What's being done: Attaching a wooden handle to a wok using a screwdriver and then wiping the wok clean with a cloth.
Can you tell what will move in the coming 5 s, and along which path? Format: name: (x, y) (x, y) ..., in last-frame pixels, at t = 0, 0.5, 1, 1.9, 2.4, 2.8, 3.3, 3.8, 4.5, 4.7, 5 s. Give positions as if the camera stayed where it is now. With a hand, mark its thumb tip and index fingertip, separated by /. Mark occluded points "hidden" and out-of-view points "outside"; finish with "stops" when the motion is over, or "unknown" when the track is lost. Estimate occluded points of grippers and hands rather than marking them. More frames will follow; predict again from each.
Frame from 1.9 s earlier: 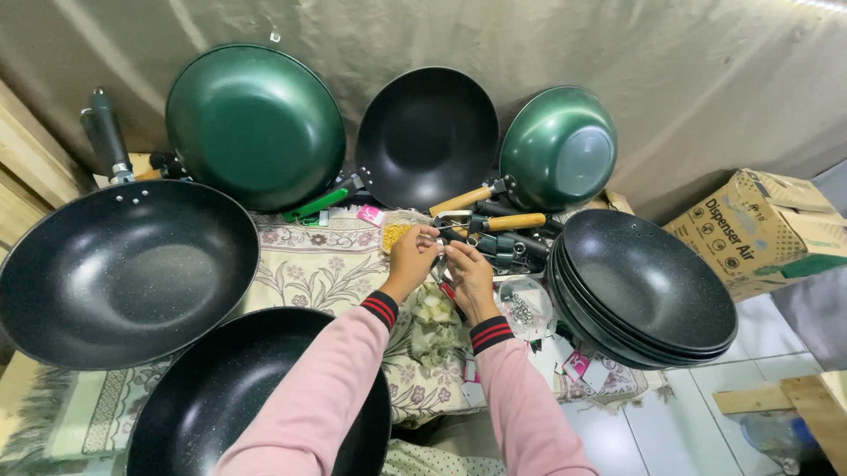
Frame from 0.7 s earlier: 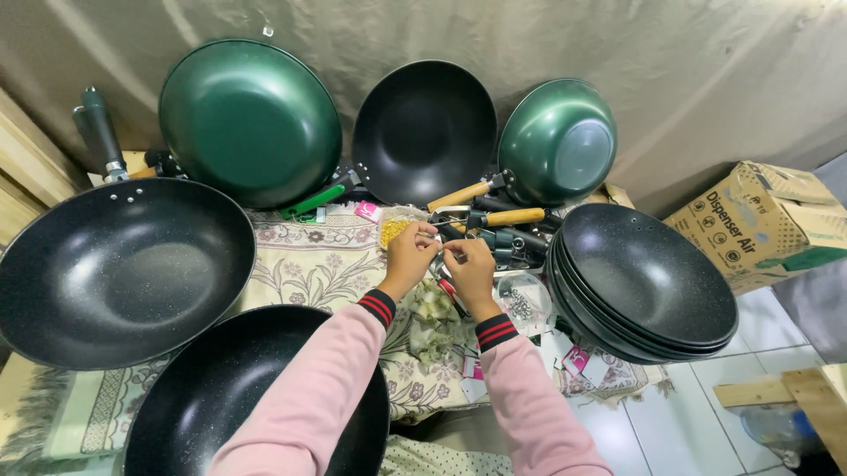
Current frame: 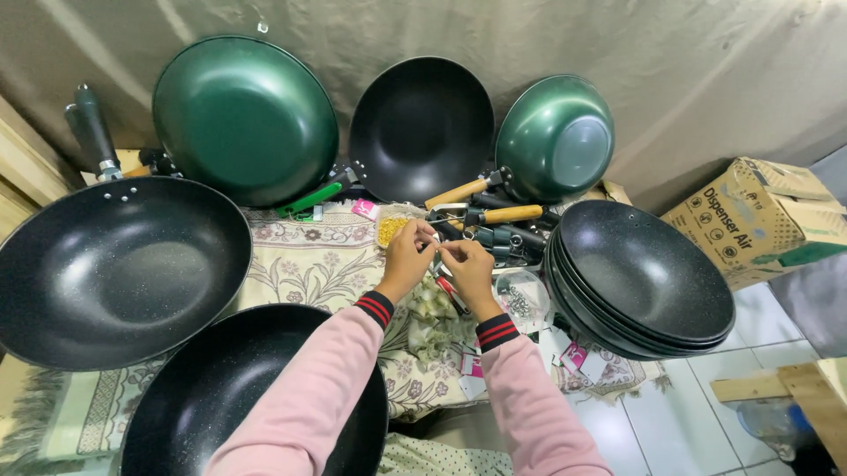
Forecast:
left hand: (434, 247)/(431, 235) (432, 248)/(433, 243) (431, 245)/(430, 246) (446, 249)/(440, 254) (441, 245)/(439, 252) (435, 248)/(431, 242) (434, 248)/(427, 237) stops

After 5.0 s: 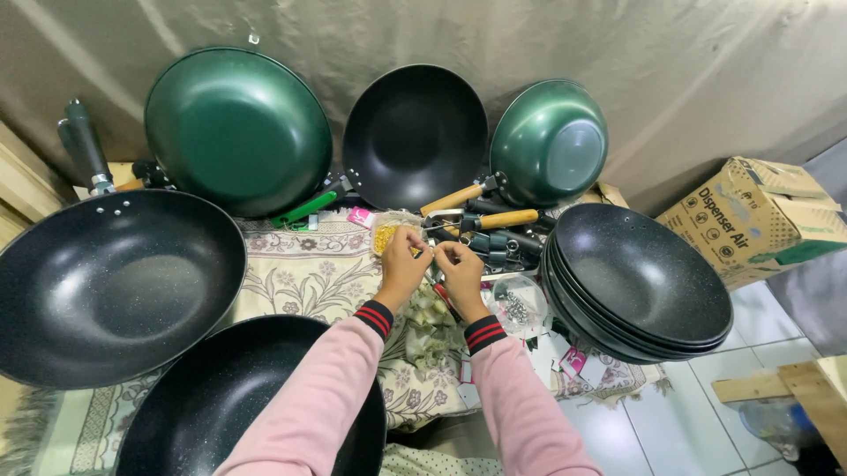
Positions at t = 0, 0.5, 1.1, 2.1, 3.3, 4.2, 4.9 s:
black wok with green exterior and dark handle: (249, 410) (249, 410) (249, 410) (249, 410) (269, 408) stops
crumpled pale green cloth: (426, 329) (426, 329) (426, 329) (426, 329) (428, 322) (370, 301) (397, 263)
left hand: (427, 252)/(416, 244) (429, 254)/(420, 246) (436, 254)/(435, 252) (433, 254)/(430, 255) (394, 321)/(378, 306) stops
right hand: (434, 249)/(434, 249) (436, 252)/(435, 250) (440, 253)/(438, 252) (438, 254)/(436, 253) (437, 319)/(429, 299) (358, 297)/(368, 291) (391, 268)/(401, 255)

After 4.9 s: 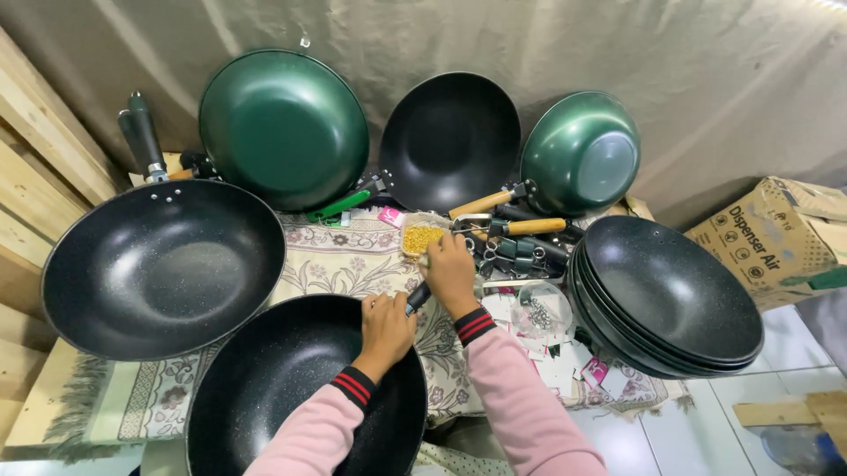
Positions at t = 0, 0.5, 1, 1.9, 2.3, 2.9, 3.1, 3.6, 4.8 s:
black wok with green exterior and dark handle: (304, 390) (306, 391) (306, 391) (374, 357) (376, 358) (375, 360) (376, 358) (376, 360) (386, 335)
crumpled pale green cloth: (429, 260) (435, 262) (449, 270) (469, 282) (443, 283) (432, 281) (419, 310) (374, 278) (389, 390)
left hand: (416, 316)/(405, 305) (419, 314)/(404, 304) (417, 315)/(406, 303) (368, 283)/(360, 252) (356, 286)/(357, 251) (352, 284)/(358, 250) (351, 283)/(359, 251) (349, 281)/(352, 251) (330, 285)/(331, 247)
right hand: (422, 265)/(432, 253) (429, 263)/(426, 258) (416, 274)/(419, 276) (465, 292)/(460, 259) (447, 287)/(433, 266) (410, 316)/(392, 289) (392, 349)/(374, 325) (377, 293)/(361, 278) (397, 386)/(369, 383)

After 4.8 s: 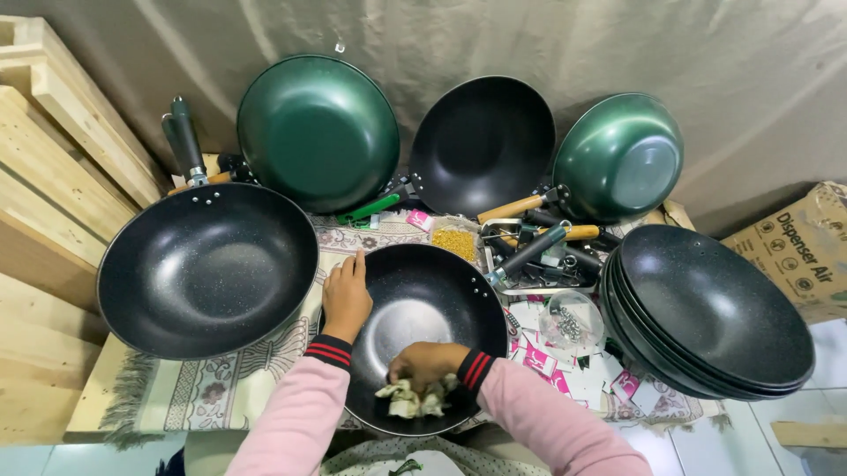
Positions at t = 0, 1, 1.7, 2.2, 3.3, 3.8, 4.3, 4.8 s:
crumpled pale green cloth: (414, 394) (357, 358) (439, 352) (426, 309) (425, 262) (370, 309) (379, 372) (439, 383)
right hand: (422, 391)/(394, 385) (361, 362)/(359, 336) (455, 354)/(439, 341) (441, 307)/(425, 283) (432, 284)/(430, 250) (377, 325)/(363, 304) (367, 396)/(361, 382) (460, 376)/(444, 372)

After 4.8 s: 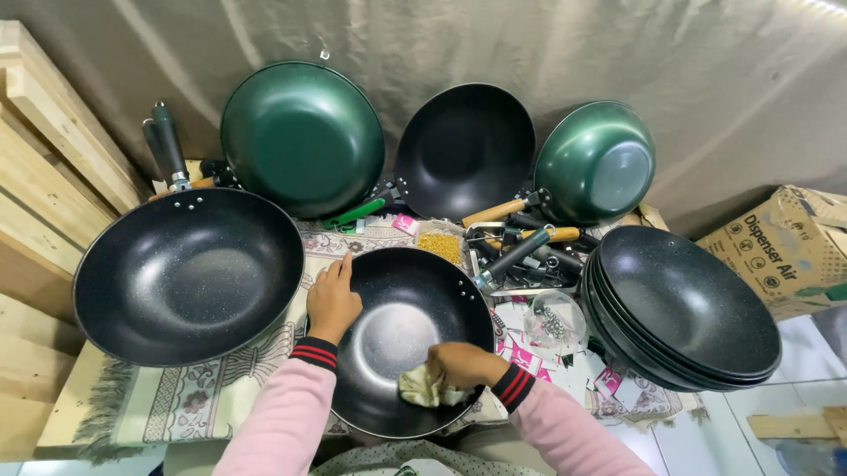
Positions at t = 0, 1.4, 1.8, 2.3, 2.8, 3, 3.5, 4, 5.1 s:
crumpled pale green cloth: (427, 386) (458, 274) (438, 308) (409, 345) (354, 365) (374, 363) (389, 281) (359, 354) (448, 361)
right hand: (449, 378)/(432, 375) (464, 291)/(463, 275) (452, 325)/(444, 311) (424, 377)/(391, 336) (368, 364)/(354, 347) (354, 349)/(349, 319) (396, 297)/(396, 268) (342, 346)/(335, 305) (470, 358)/(449, 367)

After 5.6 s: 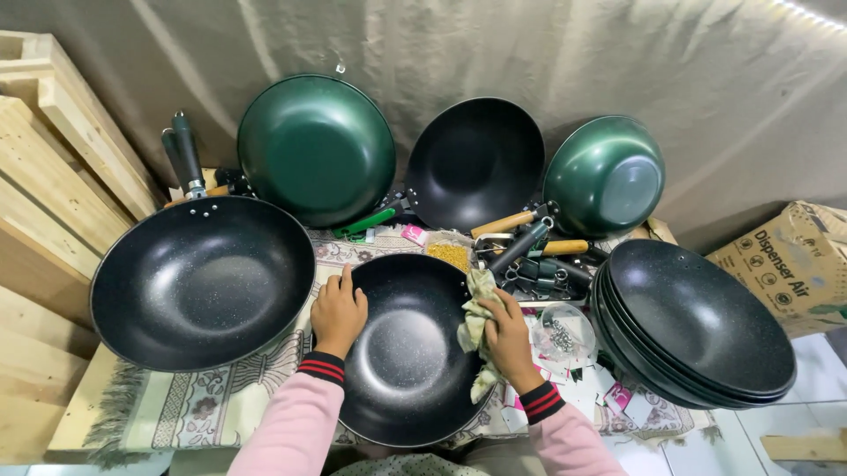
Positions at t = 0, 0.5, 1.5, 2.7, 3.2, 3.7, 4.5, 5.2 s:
black wok with green exterior and dark handle: (405, 350) (406, 350) (417, 354) (424, 308) (419, 319) (432, 322) (442, 326) (432, 327)
crumpled pale green cloth: (479, 317) (506, 314) (532, 284) (494, 240) (439, 287) (455, 269) (482, 263) (460, 274)
left hand: (358, 293)/(347, 268) (358, 294)/(346, 267) (409, 310)/(404, 283) (402, 269)/(397, 268) (395, 265)/(389, 258) (425, 278)/(412, 275) (438, 296)/(424, 282) (426, 290)/(414, 272)
right hand: (493, 321)/(480, 301) (516, 296)/(500, 293) (512, 243)/(501, 264) (453, 217)/(485, 191) (443, 291)/(456, 227) (457, 273)/(456, 258) (476, 244)/(473, 233) (466, 265)/(465, 244)

